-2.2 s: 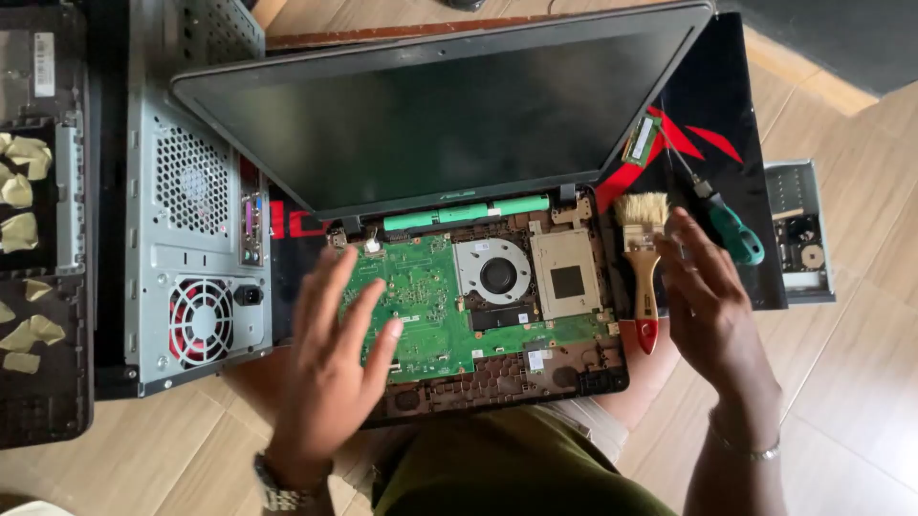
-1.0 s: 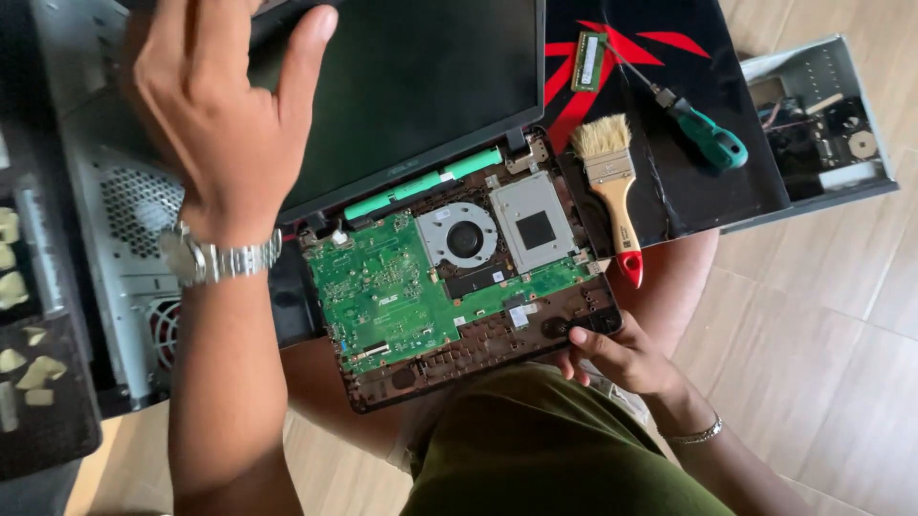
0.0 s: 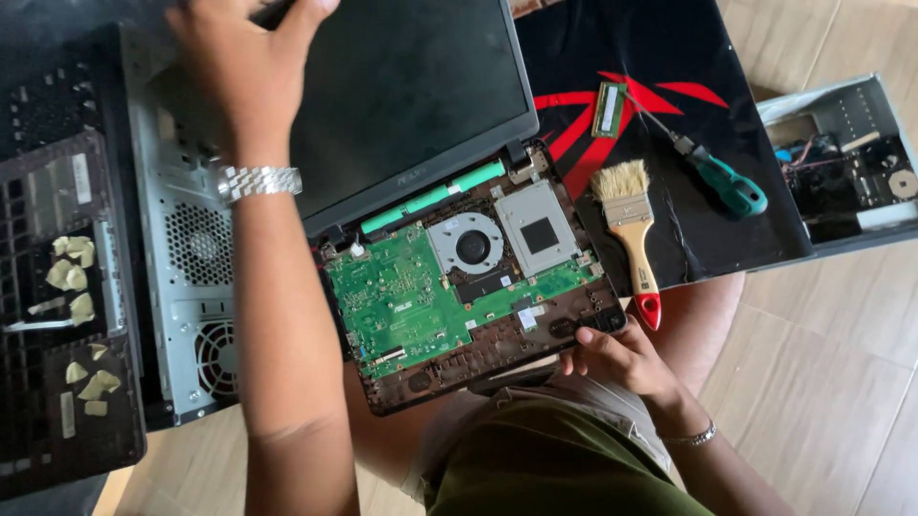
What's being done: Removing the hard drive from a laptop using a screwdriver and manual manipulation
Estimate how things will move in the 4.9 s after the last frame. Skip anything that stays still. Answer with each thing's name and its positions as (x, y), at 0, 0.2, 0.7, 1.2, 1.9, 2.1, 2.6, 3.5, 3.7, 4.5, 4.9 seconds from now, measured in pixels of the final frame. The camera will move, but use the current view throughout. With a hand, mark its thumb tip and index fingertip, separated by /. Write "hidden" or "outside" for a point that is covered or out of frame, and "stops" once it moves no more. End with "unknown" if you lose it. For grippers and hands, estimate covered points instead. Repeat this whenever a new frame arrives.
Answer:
green-handled screwdriver: (703, 161) (703, 161) (703, 161) (703, 161) (727, 175) (809, 225) (847, 275) (684, 164) (678, 149) (642, 331) (716, 301)
wooden paintbrush with red tip: (631, 236) (631, 236) (631, 236) (631, 236) (631, 236) (631, 236) (631, 236) (633, 124) (635, 109) (623, 106) (623, 106)
green RAM module: (608, 110) (608, 110) (608, 110) (608, 110) (608, 110) (608, 110) (608, 110) (605, 55) (597, 37) (597, 37) hidden
left hand: outside outside/(299, 22) (375, 120)/(338, 74) (512, 365)/(462, 287) (476, 343)/(485, 295) (529, 379)/(481, 289) (557, 366)/(527, 267) (540, 362)/(530, 276) (524, 362)/(533, 278) (529, 359)/(529, 273) (593, 353)/(537, 266)
right hand: (583, 334)/(581, 364) (584, 336)/(579, 357) (577, 334)/(574, 356) (658, 454)/(619, 415) (734, 208)/(760, 179) (853, 238)/(857, 218) (794, 278)/(814, 245) (666, 176)/(691, 160) (667, 173)/(685, 139) (604, 326)/(619, 323) (681, 313)/(697, 259)

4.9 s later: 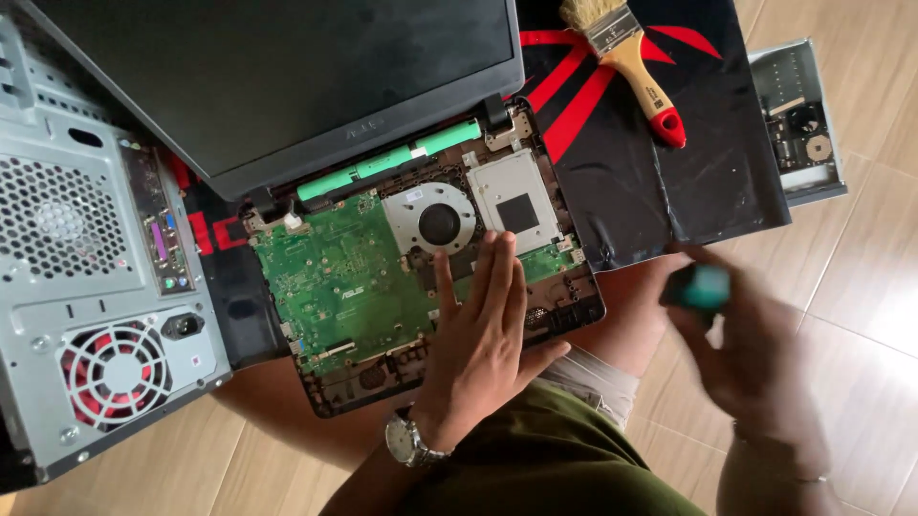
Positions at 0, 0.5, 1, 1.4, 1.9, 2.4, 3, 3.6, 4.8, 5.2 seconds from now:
green-handled screwdriver: (697, 287) (725, 250) (638, 213) (632, 214) (636, 213) (630, 217) (619, 219) (603, 228) (614, 217) (612, 228)
left hand: (577, 347)/(519, 251) (548, 343)/(541, 246) (538, 334)/(541, 243) (535, 331)/(541, 244) (532, 324)/(542, 245) (534, 323)/(542, 245) (530, 315)/(541, 245) (532, 323)/(539, 245) (537, 329)/(537, 247) (534, 331)/(539, 248)
right hand: (669, 305)/(691, 248) (723, 264)/(724, 227) (658, 253)/(743, 195) (656, 261)/(753, 202) (654, 248)/(752, 195) (642, 251)/(741, 183) (644, 269)/(693, 191) (646, 274)/(683, 192) (723, 221)/(726, 173) (710, 268)/(720, 170)

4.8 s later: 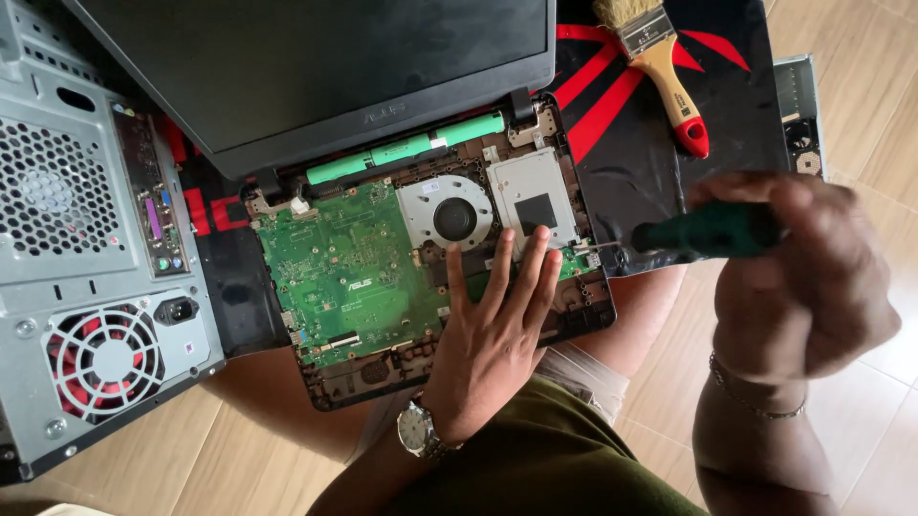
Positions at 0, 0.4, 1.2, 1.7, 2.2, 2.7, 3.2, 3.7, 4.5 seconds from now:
green-handled screwdriver: (693, 234) (697, 243) (698, 236) (706, 232) (690, 238) (692, 247) (693, 234) (697, 219) (710, 291)
left hand: (546, 330)/(558, 248) (543, 333)/(559, 250) (546, 326)/(559, 250) (549, 336)/(560, 247) (578, 350)/(565, 245) (559, 330)/(567, 247) (558, 322)/(567, 246) (551, 313)/(565, 247) (554, 315)/(563, 248)
right hand: (769, 239)/(789, 192) (761, 288)/(777, 187) (776, 272)/(782, 202) (753, 260)/(826, 181) (717, 264)/(780, 198) (687, 253)/(759, 203) (740, 279)/(768, 186) (691, 212)/(748, 162) (664, 255)/(666, 255)

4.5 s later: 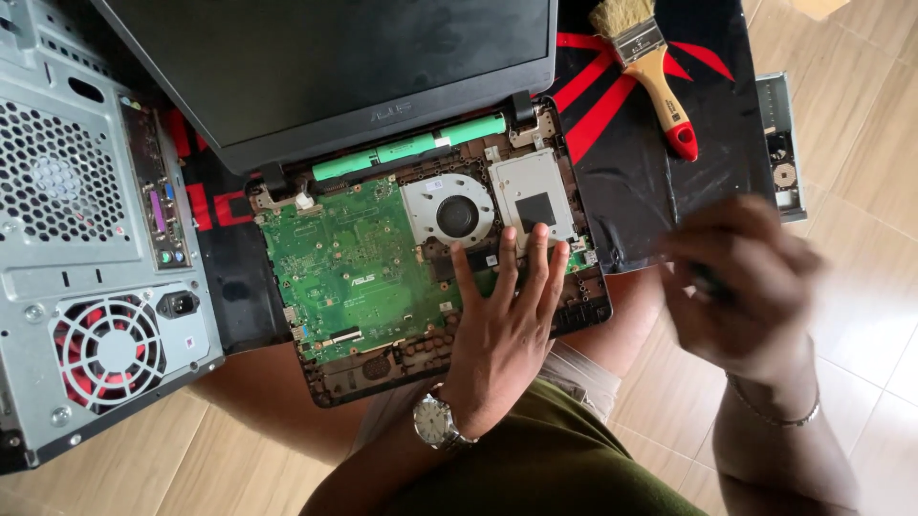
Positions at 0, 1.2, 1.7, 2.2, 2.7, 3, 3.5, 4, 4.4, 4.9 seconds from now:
green-handled screwdriver: (706, 278) hidden hidden hidden hidden hidden hidden (695, 363) hidden hidden
right hand: (662, 245)/(664, 245) (593, 234)/(596, 258) (589, 238)/(594, 257) (589, 236)/(593, 258) (590, 237)/(596, 257) (583, 240)/(593, 254) (562, 247)/(579, 253) (572, 247)/(591, 254) (582, 241)/(588, 258) (579, 249)/(587, 254)

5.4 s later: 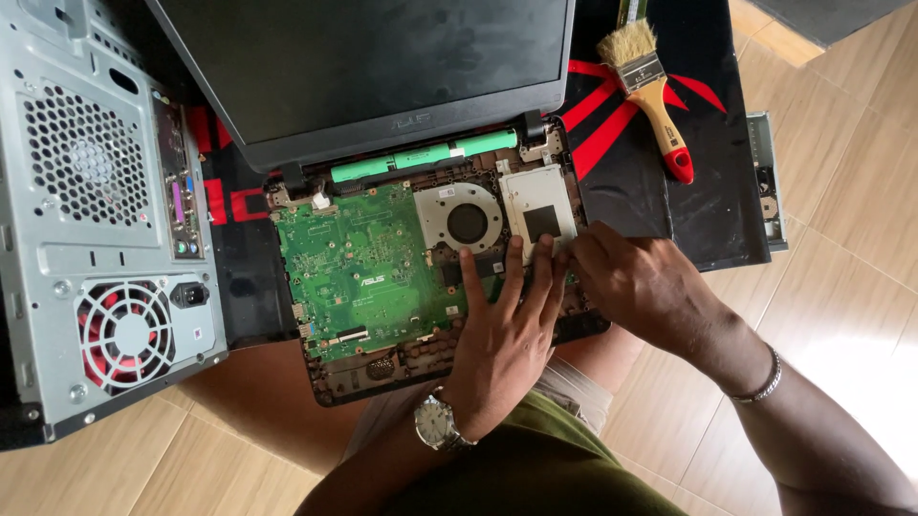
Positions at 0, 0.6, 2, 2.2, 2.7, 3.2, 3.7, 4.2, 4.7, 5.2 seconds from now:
green-handled screwdriver: hidden hidden hidden hidden hidden (708, 365) (695, 288) (725, 291) (701, 325) (646, 334)
right hand: (580, 252)/(586, 265) (586, 249)/(593, 266) (577, 253)/(584, 258) (574, 253)/(583, 257) (590, 257)/(594, 269) (593, 250)/(605, 269) (632, 188)/(639, 188) (737, 215)/(744, 232) (701, 278)/(699, 282) (629, 314)/(630, 313)

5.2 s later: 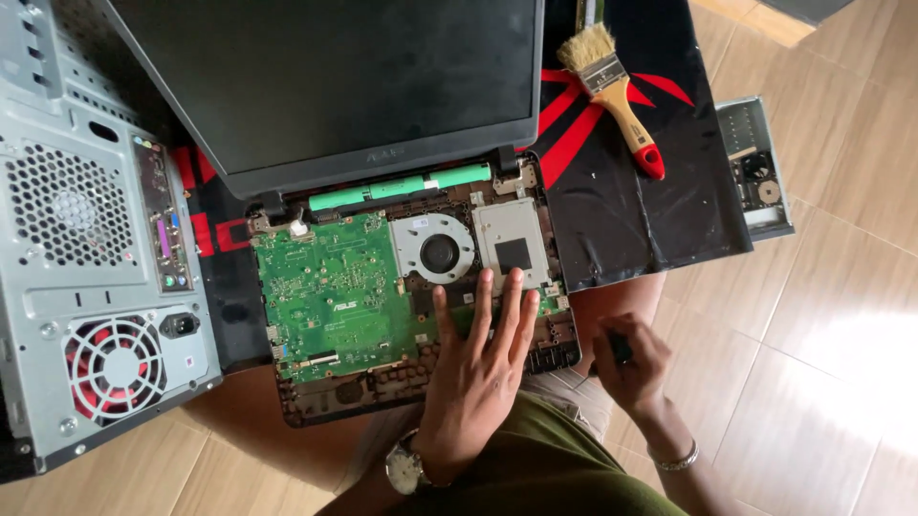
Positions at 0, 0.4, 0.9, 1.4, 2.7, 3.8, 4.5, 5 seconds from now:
green-handled screwdriver: (617, 348) (593, 343) (762, 324) (596, 302) (546, 295) (544, 291) (556, 280) (538, 283)
left hand: (521, 342)/(534, 290) (546, 363)/(532, 292) (486, 327)/(486, 282) (486, 328)/(484, 283) (484, 331)/(478, 285) (483, 332)/(478, 284) (484, 332)/(481, 282) (480, 334)/(476, 290)
right hand: (601, 329)/(602, 328) (575, 360)/(585, 316) (730, 303)/(731, 312) (560, 309)/(641, 274) (554, 306)/(579, 262) (568, 311)/(591, 281) (607, 298)/(604, 252) (582, 306)/(588, 266)

